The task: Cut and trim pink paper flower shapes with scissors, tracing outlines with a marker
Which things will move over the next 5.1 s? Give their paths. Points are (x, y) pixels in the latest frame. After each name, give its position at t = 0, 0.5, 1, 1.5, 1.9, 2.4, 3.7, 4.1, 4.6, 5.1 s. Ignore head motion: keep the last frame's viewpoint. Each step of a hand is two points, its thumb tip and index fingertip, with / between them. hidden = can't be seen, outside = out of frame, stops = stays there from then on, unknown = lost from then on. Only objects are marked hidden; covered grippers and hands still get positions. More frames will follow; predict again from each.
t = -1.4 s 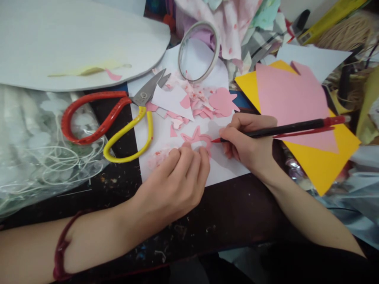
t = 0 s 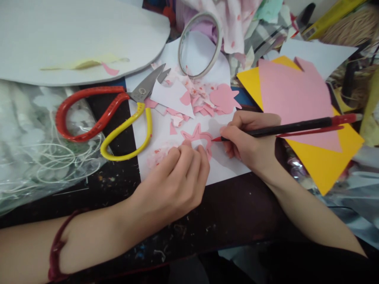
black and red marker pen: (287, 129) (287, 131) (285, 132) (304, 128) (297, 131) (292, 131) (262, 123) stops
pink paper flower-outline cutout: (198, 140) (198, 140) (198, 140) (194, 144) (195, 152) (194, 140) (190, 137) stops
left hand: (199, 171)/(206, 148) (198, 169)/(205, 148) (198, 169)/(205, 148) (198, 168)/(205, 146) (197, 186)/(201, 160) (205, 173)/(210, 147) (198, 175)/(204, 147) stops
right hand: (220, 127)/(230, 143) (218, 129)/(229, 145) (218, 129)/(230, 146) (236, 116)/(249, 134) (229, 116)/(242, 133) (224, 116)/(236, 135) (204, 118)/(215, 134) (204, 120)/(216, 136) stops

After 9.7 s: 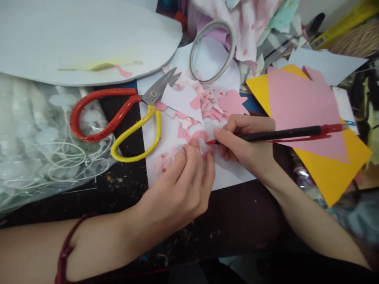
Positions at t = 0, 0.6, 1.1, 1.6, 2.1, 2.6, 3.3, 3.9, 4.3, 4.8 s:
black and red marker pen: (277, 135) (278, 135) (308, 128) (329, 143) hidden hidden hidden hidden (376, 162) (249, 158)
pink paper flower-outline cutout: (199, 141) (199, 141) (199, 141) (222, 111) (251, 87) hidden hidden (276, 93) (199, 164) (197, 152)
left hand: (204, 177)/(212, 154) (203, 176)/(213, 153) (212, 169)/(210, 151) (203, 161)/(201, 145) unknown
right hand: (213, 129)/(224, 148) (214, 131)/(226, 148) (250, 103)/(257, 125) (275, 104)/(274, 134) unknown

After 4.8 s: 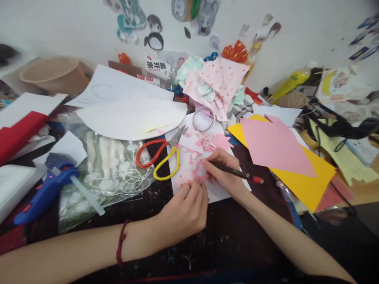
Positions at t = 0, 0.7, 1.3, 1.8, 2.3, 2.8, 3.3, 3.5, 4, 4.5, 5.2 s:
black and red marker pen: (232, 171) (235, 169) (219, 171) (187, 153) (194, 161) (194, 159) (189, 158) (191, 160) (194, 160) (185, 157) (189, 157)
left hand: (202, 201)/(206, 186) (201, 200)/(206, 185) (225, 173)/(221, 182) (200, 162)/(197, 160) (200, 167)/(199, 168) (200, 166)/(198, 168) (198, 165)/(197, 166) (199, 167)/(197, 169) (199, 167)/(197, 168) (196, 163)/(196, 162) (199, 164)/(198, 164)
right hand: (201, 161)/(210, 165) (209, 156)/(220, 168) (217, 141)/(215, 153) (208, 174)/(205, 161) (205, 180)/(201, 167) (204, 179)/(201, 167) (203, 178)/(199, 163) (201, 178)/(197, 170) (201, 178)/(197, 170) (206, 182)/(202, 176) (198, 175)/(199, 166)

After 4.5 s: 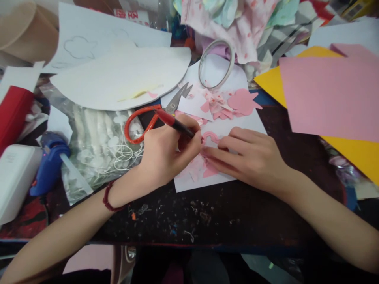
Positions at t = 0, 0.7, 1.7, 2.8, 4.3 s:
black and red marker pen: (179, 127) (187, 127) (189, 127) (189, 123) (186, 126)
right hand: (212, 158)/(207, 151) (203, 149)/(204, 139) stops

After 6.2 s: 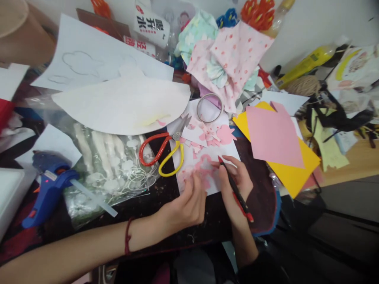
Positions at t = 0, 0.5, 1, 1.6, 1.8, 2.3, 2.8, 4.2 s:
black and red marker pen: (235, 190) (229, 178) (228, 178) (226, 177) (227, 178) stops
right hand: (221, 166)/(223, 157) (206, 159)/(209, 160) (204, 159)/(206, 169) stops

